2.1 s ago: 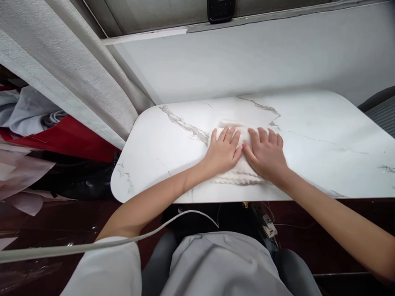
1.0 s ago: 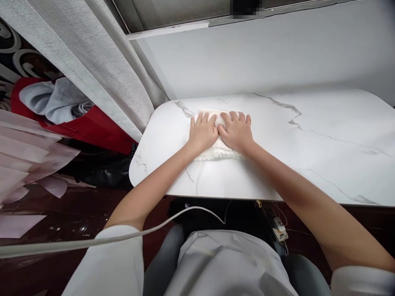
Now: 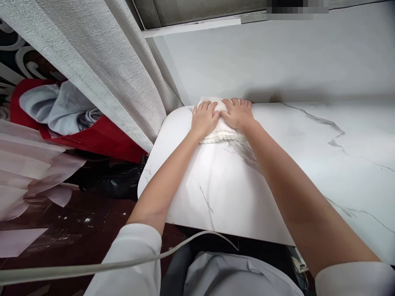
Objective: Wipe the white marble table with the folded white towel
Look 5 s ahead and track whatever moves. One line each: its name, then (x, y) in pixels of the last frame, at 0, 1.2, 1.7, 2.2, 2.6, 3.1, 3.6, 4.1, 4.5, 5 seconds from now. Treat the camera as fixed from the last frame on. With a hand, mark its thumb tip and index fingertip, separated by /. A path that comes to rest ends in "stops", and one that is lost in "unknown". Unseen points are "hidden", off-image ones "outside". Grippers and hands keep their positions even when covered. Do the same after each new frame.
folded white towel: (220, 120) (192, 204) (190, 157) (193, 128) (189, 121) (185, 121) (180, 141) (176, 170) (171, 204) (176, 176)
left hand: (215, 111)/(217, 104) (187, 195)/(192, 174) (187, 148)/(191, 135) (190, 119)/(191, 109) (186, 111)/(186, 102) (182, 112)/(183, 103) (176, 132)/(179, 120) (171, 160)/(172, 143) (161, 191)/(166, 168) (170, 163)/(171, 147)
right hand: (221, 111)/(223, 103) (192, 204)/(194, 175) (190, 153)/(193, 137) (198, 118)/(204, 110) (192, 110)/(199, 102) (187, 112)/(196, 104) (181, 135)/(190, 122) (177, 166)/(186, 146) (167, 212)/(173, 178) (173, 171)/(177, 152)

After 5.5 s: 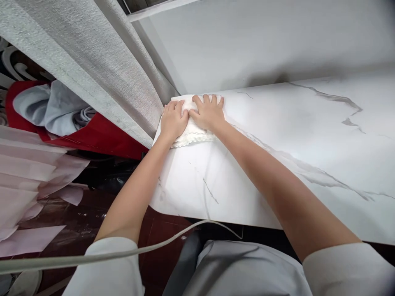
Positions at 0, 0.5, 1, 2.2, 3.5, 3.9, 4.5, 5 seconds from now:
folded white towel: (190, 122) (204, 107) (211, 114) (246, 190) (249, 101) (262, 111) (290, 180) (344, 222)
left hand: (185, 111)/(185, 104) (199, 93)/(201, 87) (207, 103)/(206, 95) (242, 181)/(240, 157) (248, 86)/(250, 80) (261, 99)/(262, 89) (290, 165)/(283, 145) (349, 219)/(334, 180)
right hand: (191, 110)/(194, 102) (203, 91)/(207, 87) (212, 102)/(215, 96) (247, 182)/(242, 156) (256, 87)/(254, 79) (268, 99)/(267, 89) (297, 166)/(291, 142) (349, 208)/(331, 173)

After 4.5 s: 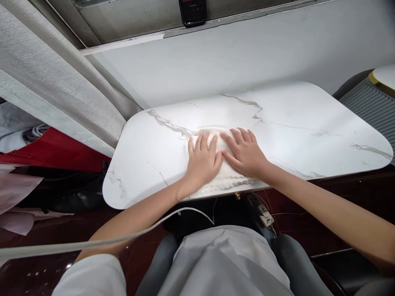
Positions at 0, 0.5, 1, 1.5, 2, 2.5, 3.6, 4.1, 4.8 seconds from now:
folded white towel: (223, 162) (250, 180) (241, 138) (228, 110) (227, 105) (244, 114) (297, 144) (266, 109) (271, 99)
left hand: (219, 150)/(216, 137) (251, 176)/(245, 155) (237, 130)/(238, 119) (222, 102)/(222, 95) (222, 96)/(220, 90) (240, 107)/(237, 99) (301, 137)/(294, 122) (264, 101)/(262, 94) (270, 89)/(269, 84)
right hand: (223, 150)/(221, 135) (250, 170)/(241, 151) (238, 125)/(234, 116) (225, 96)/(224, 95) (227, 90)/(226, 89) (248, 101)/(245, 98) (302, 126)/(294, 118) (267, 95)/(263, 91) (274, 85)/(270, 80)

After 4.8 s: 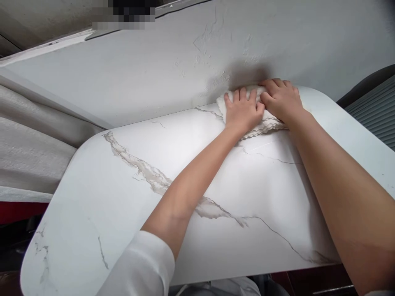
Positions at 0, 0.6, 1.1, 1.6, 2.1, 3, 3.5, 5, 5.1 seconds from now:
folded white towel: (260, 113) (305, 162) (385, 235) (375, 192) (318, 128) (306, 110) (360, 171) (263, 134) (258, 126)
left hand: (258, 102)/(257, 93) (310, 159)/(301, 135) outside/(385, 196) outside/(380, 158) (329, 122)/(322, 109) (311, 101)/(306, 90) (382, 168)/(364, 140) (264, 125)/(262, 113) (259, 118)/(258, 106)
right hand: (264, 95)/(259, 87) (312, 145)/(303, 128) outside/(377, 178) (392, 167)/(370, 143) (326, 109)/(318, 96) (311, 92)/(308, 82) (373, 147)/(362, 127) (267, 121)/(269, 108) (262, 113)/(263, 101)

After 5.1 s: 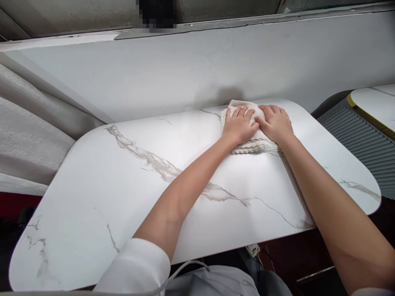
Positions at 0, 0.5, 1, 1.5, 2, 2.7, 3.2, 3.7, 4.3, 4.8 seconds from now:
folded white towel: (253, 127) (240, 120) (235, 121) (245, 153) (250, 200) (207, 181) (201, 140) (198, 128) (180, 125) (176, 145)
left hand: (255, 121)/(253, 111) (238, 112)/(240, 105) (232, 113)/(233, 104) (244, 148)/(242, 132) (252, 202)/(248, 175) (199, 173)/(202, 155) (191, 129)/(193, 120) (189, 118)/(189, 110) (172, 114)/(172, 107) (166, 136)/(170, 127)
right hand: (257, 117)/(257, 108) (243, 108)/(242, 100) (236, 109)/(235, 100) (246, 140)/(244, 127) (253, 186)/(252, 164) (206, 166)/(206, 149) (197, 127)/(200, 117) (196, 115)/(198, 108) (177, 114)/(182, 108) (176, 134)/(179, 122)

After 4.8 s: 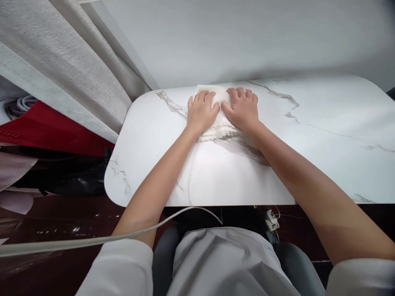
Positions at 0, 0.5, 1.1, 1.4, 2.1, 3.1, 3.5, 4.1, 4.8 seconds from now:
folded white towel: (220, 113) (216, 168) (186, 171) (181, 136) (181, 103) (155, 105) (150, 129) (134, 185) (156, 130)
left hand: (215, 101)/(218, 93) (212, 157)/(211, 138) (177, 159)/(179, 142) (172, 126)/(173, 114) (172, 92)/(177, 85) (148, 95)/(153, 87) (143, 118)/(148, 108) (120, 173)/(129, 155) (150, 116)/(152, 106)
right hand: (224, 101)/(225, 90) (222, 159)/(220, 139) (187, 171)/(183, 150) (179, 129)/(179, 117) (177, 92)/(182, 87) (152, 99)/(159, 88) (147, 126)/(152, 110) (125, 192)/(129, 163) (156, 122)/(155, 110)

